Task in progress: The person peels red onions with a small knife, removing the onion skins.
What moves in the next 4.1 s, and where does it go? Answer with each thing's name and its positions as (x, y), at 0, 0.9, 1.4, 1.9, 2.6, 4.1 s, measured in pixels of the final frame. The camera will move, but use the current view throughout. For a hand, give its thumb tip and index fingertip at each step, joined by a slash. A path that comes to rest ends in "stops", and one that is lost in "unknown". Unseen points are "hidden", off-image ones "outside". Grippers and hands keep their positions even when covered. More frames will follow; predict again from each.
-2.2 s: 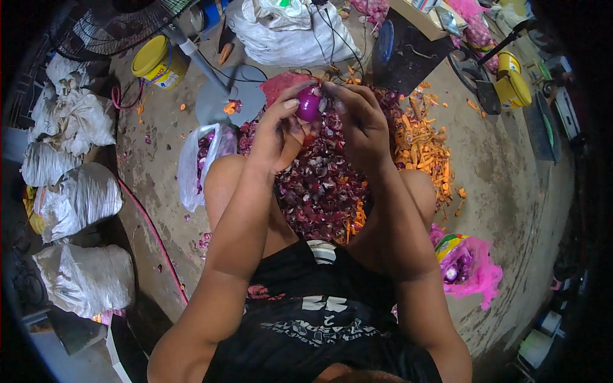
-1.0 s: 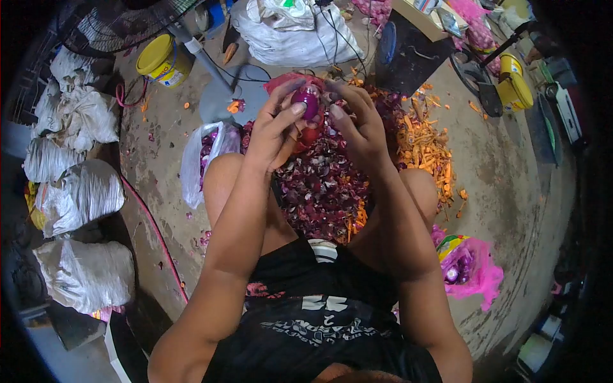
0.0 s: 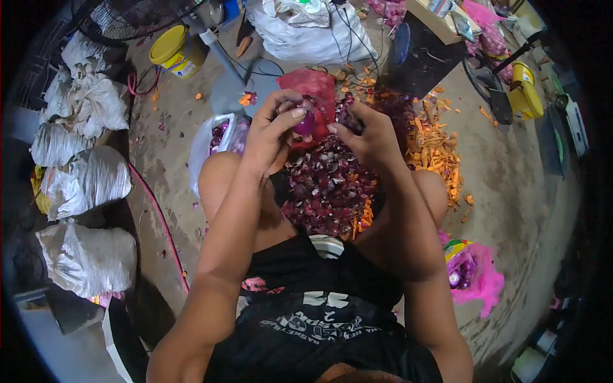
red onion: (303, 120) (329, 136) (319, 143) (313, 121) hidden hidden
small knife: (349, 117) (348, 125) (341, 132) (344, 139) (345, 145) (355, 138)
left hand: (298, 111)/(299, 99) (319, 126)/(319, 118) (320, 118)/(319, 111) (313, 128)/(314, 111) (219, 147)/(211, 145) (302, 129)/(301, 118)
right hand: (335, 127)/(345, 120) (329, 149)/(337, 114) (322, 157)/(328, 108) (327, 135)/(333, 87) (349, 151)/(345, 138) (360, 145)/(356, 128)

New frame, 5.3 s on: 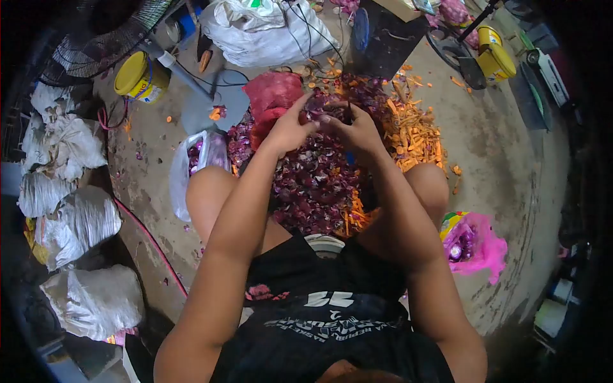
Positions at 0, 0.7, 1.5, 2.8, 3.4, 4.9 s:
red onion: (315, 109) (314, 120) (284, 108) (288, 134) (286, 110) (282, 120)
small knife: (337, 112) (321, 109) (302, 107) (303, 107) hidden (297, 112)
left hand: (317, 126)/(309, 95) (320, 132)/(316, 98) (265, 89)/(286, 96) (280, 99)/(297, 117) (290, 110)/(286, 94) (261, 90)/(284, 101)
right hand: (325, 117)/(326, 110) (325, 103)/(329, 101) (306, 115)/(304, 98) (318, 116)/(305, 101) (331, 100)/(329, 117) (301, 117)/(291, 103)

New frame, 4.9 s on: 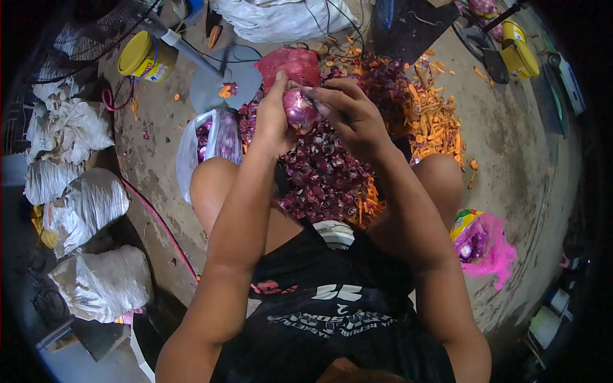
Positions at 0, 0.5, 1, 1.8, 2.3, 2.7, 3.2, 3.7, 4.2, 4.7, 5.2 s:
red onion: (300, 108) (306, 112) (317, 134) (305, 100) (308, 102) (304, 99) (306, 94) (308, 94) (311, 98) (314, 101) (319, 111)
small knife: (319, 101) (328, 97) (332, 103) (336, 112) (336, 122) (333, 110) (331, 99) (331, 95) (336, 95) (341, 96) (347, 106)
left hand: (276, 73)/(302, 86) (313, 108)/(313, 92) (324, 160)/(325, 112) (325, 119)/(305, 77) (317, 124)/(303, 73) (316, 122)/(293, 66) (322, 114)/(290, 68) (319, 113)/(292, 71) (317, 121)/(307, 75) (324, 117)/(311, 80) (323, 125)/(311, 88)
right hand: (323, 107)/(312, 91) (338, 93)/(321, 92) (356, 78)/(337, 74) (338, 108)/(325, 97) (329, 112)/(327, 99) (338, 108)/(330, 95) (332, 108)/(325, 83) (335, 95)/(325, 81) (347, 84)/(338, 76) (333, 105)/(334, 85) (336, 121)/(336, 92)

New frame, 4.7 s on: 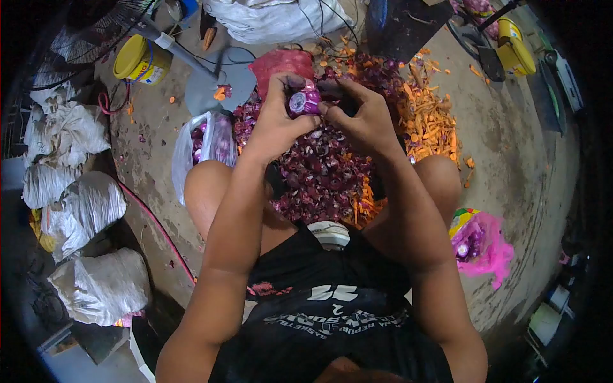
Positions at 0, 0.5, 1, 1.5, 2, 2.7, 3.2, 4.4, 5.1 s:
small knife: (330, 97) (337, 107) (338, 100) (336, 103) (342, 103) (354, 90) (356, 85) (352, 90) (361, 79)
left hand: (314, 118)/(301, 82) (314, 126)/(301, 89) (311, 120)/(292, 85) (305, 123)/(296, 87) (314, 126)/(292, 87) (307, 130)/(292, 88) (303, 120)/(286, 77) (306, 111)/(294, 78) (306, 116)/(303, 82)
right hand: (322, 107)/(324, 86) (326, 123)/(326, 93) (322, 117)/(326, 99) (324, 117)/(331, 106) (327, 121)/(329, 94) (333, 114)/(332, 104) (335, 109)/(334, 93) (329, 106)/(331, 99) (336, 87)/(339, 91)

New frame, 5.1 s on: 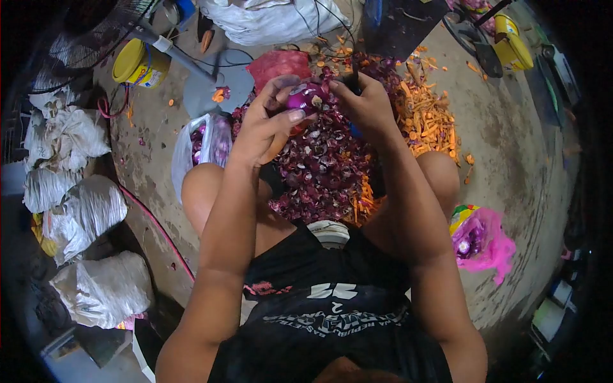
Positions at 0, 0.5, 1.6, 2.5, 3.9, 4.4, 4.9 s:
red onion: (305, 99) (302, 96) (291, 91) (290, 87) (286, 87) (284, 83) (277, 80)
small knife: (355, 77) (355, 78) (317, 87) (317, 85) (309, 83) stops
left hand: (301, 114)/(297, 81) (301, 108)/(296, 75) (299, 99)/(287, 74) (301, 99)/(280, 72) (300, 101)/(274, 73) (284, 95)/(263, 69) (266, 80)/(266, 66)
right hand: (331, 85)/(334, 89) (325, 90)/(325, 88) (328, 97)/(314, 77) (324, 97)/(314, 78) (317, 92)/(308, 76) (323, 78)/(314, 69) (314, 89)/(310, 71)

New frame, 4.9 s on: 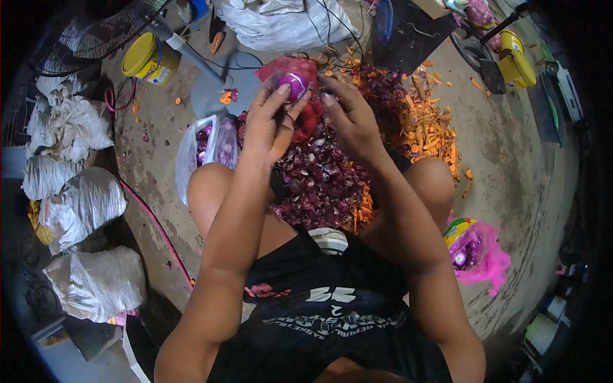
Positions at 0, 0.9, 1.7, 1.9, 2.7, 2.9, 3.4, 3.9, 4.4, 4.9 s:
red onion: (292, 87) (307, 92) (178, 119) (190, 141) hidden hidden hidden hidden hidden hidden
red onion: hidden hidden hidden hidden hidden hidden hidden hidden (287, 107) (303, 80)
small knife: (325, 90) (326, 82) (357, 117) (355, 120) (347, 101) (345, 97) (379, 86) (387, 89) (372, 102) (343, 86)
left hand: (282, 86)/(283, 73) (288, 87)/(299, 81) (168, 117)/(175, 104) (193, 137)/(192, 132) (189, 169)/(184, 170) (190, 165)/(187, 163) (284, 124)/(286, 121) (297, 127)/(295, 125) (296, 117)/(285, 105) (325, 74)/(303, 67)
right hand: (328, 98)/(325, 81) (335, 91)/(327, 73) (358, 125)/(352, 114) (362, 120)/(358, 118) (333, 93)/(336, 89) (351, 96)/(347, 95) (386, 87)/(384, 87) (386, 95)/(379, 85) (378, 111)/(368, 95) (310, 118)/(327, 70)

